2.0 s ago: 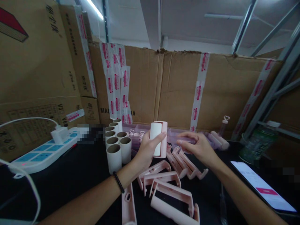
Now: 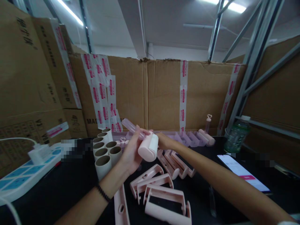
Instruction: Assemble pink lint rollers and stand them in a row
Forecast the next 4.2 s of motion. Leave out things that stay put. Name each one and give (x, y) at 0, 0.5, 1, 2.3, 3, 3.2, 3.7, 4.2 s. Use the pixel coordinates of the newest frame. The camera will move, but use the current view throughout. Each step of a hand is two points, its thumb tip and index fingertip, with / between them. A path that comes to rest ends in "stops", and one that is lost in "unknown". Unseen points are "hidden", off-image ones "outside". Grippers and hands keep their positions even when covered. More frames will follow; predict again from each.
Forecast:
pink lint roller with purple handle: (148, 147) (147, 156) (148, 155) (145, 160) (145, 164) (144, 165) (142, 172) (145, 155)
pink heart-shaped handle cap: hidden (165, 125) (172, 130) (168, 137) (167, 140) (167, 141) (167, 140) (167, 138)
left hand: (141, 127)/(147, 134) (153, 134)/(155, 145) (161, 146)/(153, 149) (148, 151)/(148, 154) (147, 155)/(149, 154) (147, 156)/(150, 154) (151, 157)/(153, 156) (147, 150)/(147, 150)

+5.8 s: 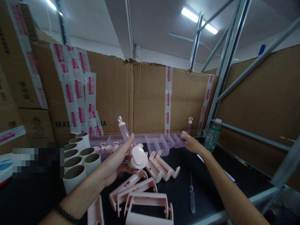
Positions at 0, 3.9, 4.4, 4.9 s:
pink heart-shaped handle cap: (120, 121) (121, 124) (118, 123) (113, 124)

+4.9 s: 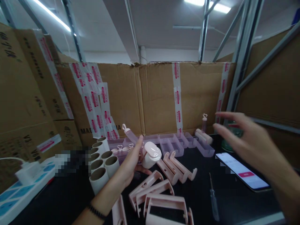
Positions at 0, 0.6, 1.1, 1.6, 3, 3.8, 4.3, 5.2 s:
pink lint roller with purple handle: (150, 154) (149, 147) (148, 145) (147, 145) (161, 153) (167, 151) (170, 153) (199, 134)
pink heart-shaped handle cap: (126, 128) (121, 128) (115, 134) (112, 135) (148, 114) (163, 107) (176, 110) (203, 112)
translucent purple roller cover: (204, 147) (205, 142) (187, 146) (161, 152) (164, 157) (164, 154) (167, 157) (198, 136)
left hand: (144, 137)/(153, 147) (144, 138)/(150, 143) (143, 136)/(150, 142) (145, 137)/(151, 142) (161, 155)/(160, 146) (158, 158)/(156, 138) (157, 156)/(159, 136) (151, 145)/(148, 132)
right hand: (215, 127)/(216, 118) (206, 145)/(215, 143) (186, 141)/(190, 135) (158, 148)/(163, 140) (167, 167)/(169, 138) (173, 160)/(173, 140) (171, 157)/(167, 147) (201, 137)/(205, 136)

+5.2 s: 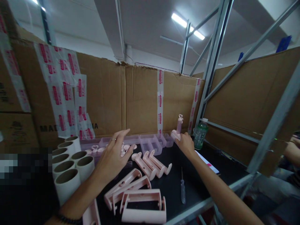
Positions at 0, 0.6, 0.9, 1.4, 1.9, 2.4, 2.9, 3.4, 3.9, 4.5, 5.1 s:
pink lint roller with purple handle: (176, 136) (176, 139) (177, 139) (174, 138) (173, 137) (171, 140) stops
pink heart-shaped handle cap: (180, 117) (180, 122) (180, 123) (176, 120) (176, 120) (173, 122) stops
translucent purple roller cover: (175, 137) (175, 141) (176, 142) (173, 140) (172, 139) (170, 142) stops
white adhesive paper roll: (79, 157) (79, 157) (79, 157) (79, 157) (79, 157) (79, 157) (79, 157) (113, 141) (121, 141) (114, 142) (124, 144)
round pink end cap: hidden hidden hidden hidden hidden hidden hidden hidden hidden (129, 154) (137, 128)
left hand: (133, 145)/(130, 132) (134, 145)/(132, 132) (134, 146)/(132, 133) (134, 146)/(133, 134) (128, 146)/(134, 142) (125, 150)/(133, 150) (137, 171)/(143, 170) (120, 158)/(130, 149) (125, 141)/(119, 133) (118, 139)/(112, 136) (128, 145)/(125, 137)
right hand: (177, 139)/(181, 138) (177, 144)/(182, 141) (179, 145)/(183, 143) (177, 145)/(178, 144) (177, 141)/(176, 142) (149, 158)/(146, 157) (102, 165)/(92, 158) (118, 139)/(119, 140) (131, 135)/(129, 129) (133, 162)/(134, 158) (140, 127)/(141, 127)

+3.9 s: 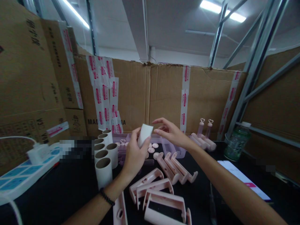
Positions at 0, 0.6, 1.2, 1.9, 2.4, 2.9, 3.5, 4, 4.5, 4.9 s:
white adhesive paper roll: (145, 136) (139, 137) (148, 140) (154, 144) (155, 145) (143, 138) (142, 140) (142, 138) (149, 141) (155, 145)
round pink end cap: hidden (151, 150) (161, 126) (160, 133) (159, 134) (136, 128) (134, 130) (133, 131) (141, 131) (152, 130)
round pink end cap: hidden hidden hidden hidden hidden (151, 151) (153, 150) (157, 147) (158, 152) (159, 159)
left hand: (149, 137)/(144, 129) (143, 134)/(138, 131) (152, 141)/(149, 133) (159, 147)/(156, 136) (159, 147)/(157, 134) (142, 134)/(135, 129) (140, 134)/(134, 131) (143, 136)/(134, 132) (149, 137)/(141, 132) (156, 141)/(151, 132)
right hand: (155, 131)/(153, 126) (155, 159)/(156, 154) (165, 124)/(165, 124) (162, 138)/(159, 131) (160, 143)/(157, 133) (156, 144)/(157, 142) (155, 152)/(155, 146) (158, 152)/(156, 141) (154, 154)/(160, 143) (154, 167)/(161, 133)

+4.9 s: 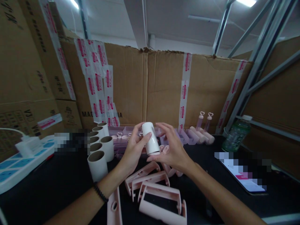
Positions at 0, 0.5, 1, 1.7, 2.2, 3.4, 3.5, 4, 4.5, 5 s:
white adhesive paper roll: (150, 138) (156, 144) (153, 144) (146, 139) (143, 140) (151, 141) (153, 140) (155, 141) (151, 144) (150, 144)
round pink end cap: (147, 123) (156, 127) (155, 129) (147, 124) (145, 125) (146, 128) (147, 128) (149, 128) (153, 128) (157, 130)
round pink end cap: (154, 153) (156, 160) (152, 159) (145, 154) (140, 156) (157, 153) (159, 153) (160, 155) (148, 162) (142, 163)
pink plastic roller frame: (180, 167) (180, 167) (180, 167) (180, 167) (183, 162) (175, 136) (171, 137) (164, 139) (159, 149) (154, 156)
left hand: (151, 134)/(147, 125) (158, 140)/(156, 128) (158, 138)/(155, 127) (149, 134)/(146, 122) (144, 131)/(144, 127) (151, 135)/(145, 130) (152, 135)/(146, 130) (156, 137)/(150, 131) (153, 138)/(154, 125) (158, 141)/(159, 128)
right hand: (148, 161)/(157, 126) (149, 166)/(159, 121) (149, 163)/(154, 123) (172, 129)/(172, 118) (177, 162)/(182, 162) (171, 129)/(170, 130) (167, 130)/(165, 131) (161, 132)/(156, 129) (161, 133)/(161, 127) (163, 138)/(157, 134)

